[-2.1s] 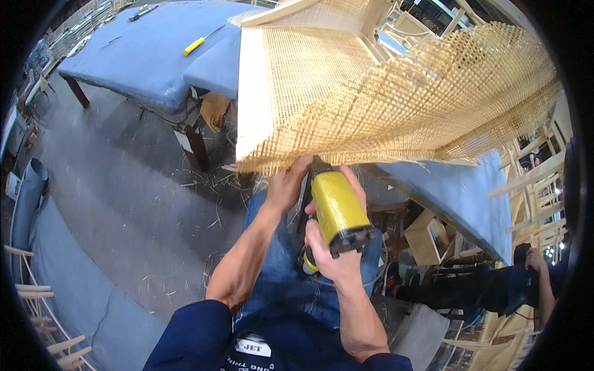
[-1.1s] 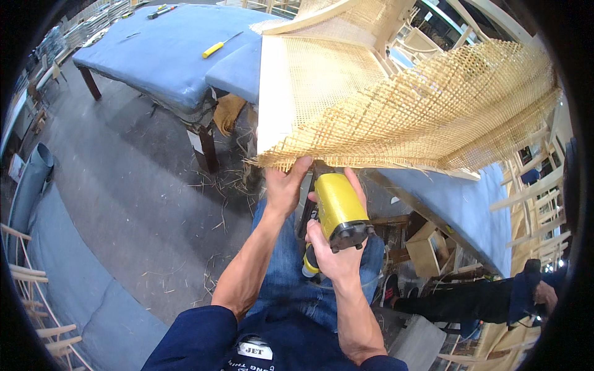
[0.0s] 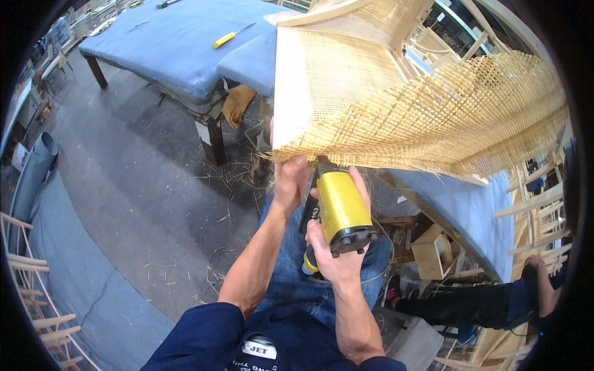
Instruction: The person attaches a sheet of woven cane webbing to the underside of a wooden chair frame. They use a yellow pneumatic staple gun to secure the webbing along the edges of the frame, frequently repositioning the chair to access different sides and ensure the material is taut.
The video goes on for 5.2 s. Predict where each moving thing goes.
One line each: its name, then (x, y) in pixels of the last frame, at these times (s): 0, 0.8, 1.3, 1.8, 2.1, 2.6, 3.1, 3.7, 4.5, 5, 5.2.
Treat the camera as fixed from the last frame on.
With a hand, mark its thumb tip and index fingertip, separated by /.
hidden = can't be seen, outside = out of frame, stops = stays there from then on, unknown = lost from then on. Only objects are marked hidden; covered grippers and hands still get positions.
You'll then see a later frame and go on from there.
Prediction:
yellow pneumatic staple gun: (338, 211) (338, 234) (413, 252) (493, 225) (484, 213) (480, 208) (483, 210) (489, 225) stops
wooden chair with cane webbing: (394, 97) (395, 104) (434, 99) (445, 85) (445, 81) (482, 95) (482, 95) (488, 85) (423, 50) (441, 19) outside
left hand: (299, 156)/(305, 130) (297, 156)/(301, 136) (277, 152)/(281, 121) (272, 148)/(279, 125) (272, 151)/(282, 128) (308, 218)/(302, 187) unknown
right hand: (314, 223)/(352, 174) (310, 246)/(338, 199) (404, 247)/(431, 232) (483, 234)/(506, 214) (475, 221)/(493, 205) (479, 209)/(483, 208) (481, 209)/(482, 209) (436, 203)/(438, 197) (390, 166)/(373, 136) (406, 176)/(386, 140) (435, 175)/(419, 135)

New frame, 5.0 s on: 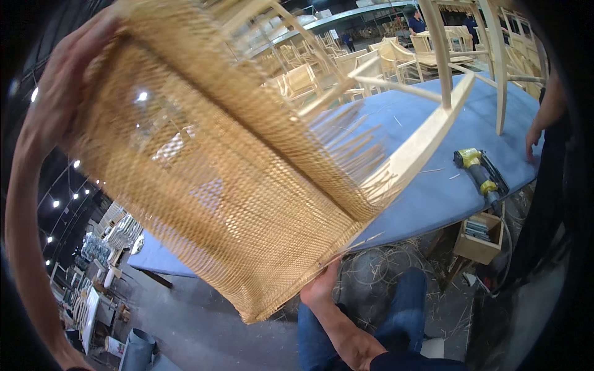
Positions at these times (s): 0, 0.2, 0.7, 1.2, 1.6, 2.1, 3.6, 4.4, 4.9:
wooden chair with cane webbing: (246, 148) (206, 162) (208, 155) (284, 136) (297, 164) (309, 173) stops
right hand: (332, 260)/(309, 246) (327, 255)/(303, 238) (431, 172)/(388, 140) (408, 129)/(398, 108) (375, 153)/(373, 132) (377, 167)/(373, 144) (378, 181)/(378, 157) stops

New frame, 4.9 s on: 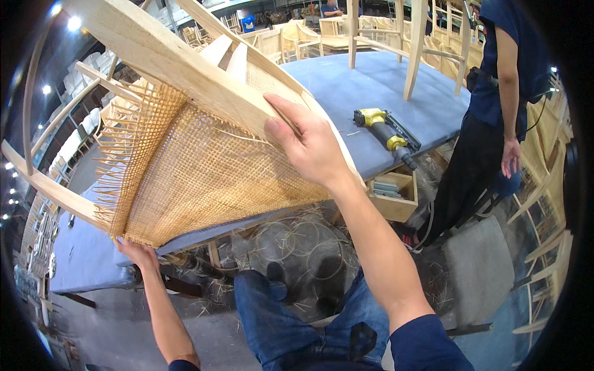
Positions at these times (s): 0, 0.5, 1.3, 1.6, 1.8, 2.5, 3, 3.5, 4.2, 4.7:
wooden chair with cane webbing: (200, 134) (194, 142) (202, 137) (192, 139) (190, 140) (189, 146) (214, 140) (222, 145) (210, 153) (216, 145)
left hand: (115, 240)/(125, 226) (251, 222)/(264, 208) (290, 201)/(289, 192) (292, 206)/(288, 198) (286, 210)/(287, 204) (282, 219)/(286, 210) (298, 221)/(282, 213) (265, 239)/(257, 224) (298, 217)/(293, 208) (297, 213)/(293, 201)
right hand: (270, 122)/(272, 100) (329, 144)/(330, 122) (347, 200)/(334, 197) (339, 201)/(334, 195) (336, 203)/(323, 192) (326, 209)/(321, 202) (312, 224)/(312, 211) (305, 237)/(304, 229) (354, 226)/(346, 217) (374, 135)/(378, 114)

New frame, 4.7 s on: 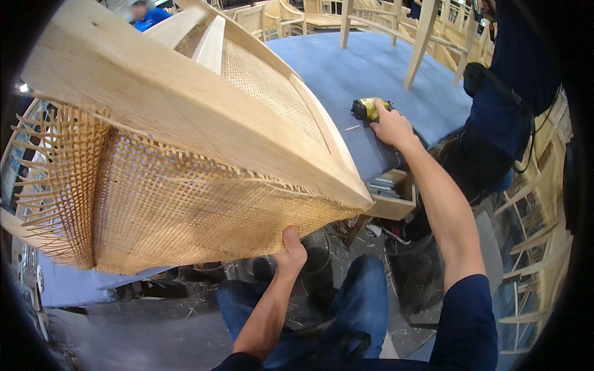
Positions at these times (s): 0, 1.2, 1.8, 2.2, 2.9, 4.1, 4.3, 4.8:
yellow pneumatic staple gun: (379, 114) (356, 260) (359, 235) (361, 235) (346, 249) (353, 252) (350, 272) (319, 271)
wooden chair with cane webbing: (186, 148) (184, 153) (165, 146) (156, 162) (171, 157) (169, 155) (177, 157) (180, 157)
left hand: (289, 228)/(283, 211) (291, 222)/(291, 212) (310, 204)/(308, 192) (307, 205)/(308, 192) (286, 212)/(286, 199) (232, 236)/(218, 210) (231, 238)/(216, 210) (234, 239)/(219, 219)
right hand: (372, 128)/(377, 104) (336, 272)/(344, 244) (341, 247)/(342, 228) (344, 246)/(345, 221) (323, 265)/(344, 220) (329, 272)/(351, 228) (320, 291)/(350, 236) (290, 295)/(312, 237)

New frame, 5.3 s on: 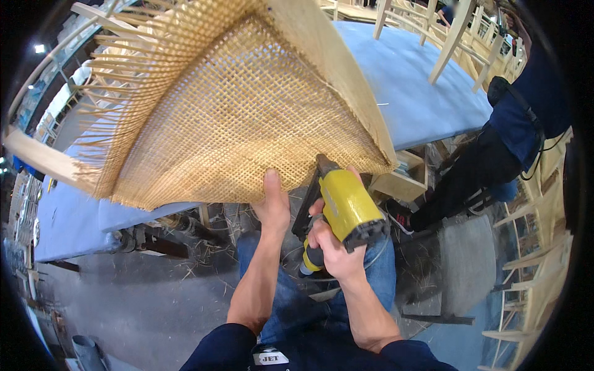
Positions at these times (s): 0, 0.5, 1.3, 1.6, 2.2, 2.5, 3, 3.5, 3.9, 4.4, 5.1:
yellow pneumatic staple gun: (343, 211) (390, 238) (377, 230) (369, 225) (349, 198) (342, 189) (338, 186) (350, 242) (364, 245) (339, 239) (303, 219)
wooden chair with cane webbing: (227, 102) (222, 77) (241, 74) (247, 76) (241, 88) (247, 90) (252, 88) (247, 71) (236, 73) (225, 82) (224, 96)
left hand: (270, 174)/(253, 158) (287, 155)/(276, 139) (269, 156)/(256, 136) (272, 158)/(258, 142) (275, 165)/(264, 151) (274, 164)/(263, 150) (271, 164)/(258, 154) (260, 158)/(248, 141) (251, 188)/(263, 172) (224, 174)/(219, 156) (238, 182)/(231, 171)
right hand: (318, 229)/(348, 177) (367, 251)/(396, 193) (348, 243)/(383, 183) (342, 238)/(372, 181) (321, 216)/(348, 156) (316, 204)/(341, 146) (315, 205)/(333, 150) (331, 255)/(350, 203) (342, 260)/(363, 206) (313, 256)/(337, 189) (274, 241)/(303, 173)

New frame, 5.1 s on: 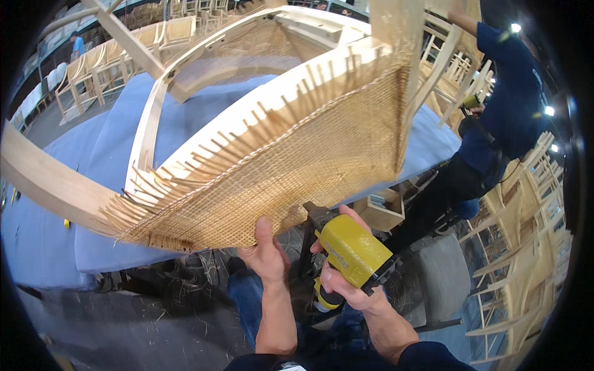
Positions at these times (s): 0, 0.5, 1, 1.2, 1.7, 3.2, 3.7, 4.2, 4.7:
yellow pneumatic staple gun: (349, 252) (331, 246) (327, 240) (329, 262) (352, 277) (260, 268) (257, 280) (241, 279) (311, 278)
wooden chair with cane webbing: (265, 130) (257, 143) (267, 137) (256, 127) (276, 112) (237, 147) (237, 134) (236, 140) (243, 132)
left hand: (261, 222)/(252, 210) (261, 223)/(252, 210) (262, 218)/(255, 206) (254, 217)/(246, 202) (217, 259)/(201, 246) (218, 225)/(145, 224) (203, 230)/(147, 217) (209, 230)/(156, 220) (221, 221)/(162, 207)
right hand: (325, 276)/(341, 212) (308, 263)/(324, 202) (312, 259)/(322, 199) (312, 283)/(320, 225) (337, 295)/(345, 242) (252, 284)/(248, 227) (251, 296)/(246, 242) (237, 294)/(230, 238) (298, 292)/(299, 250)

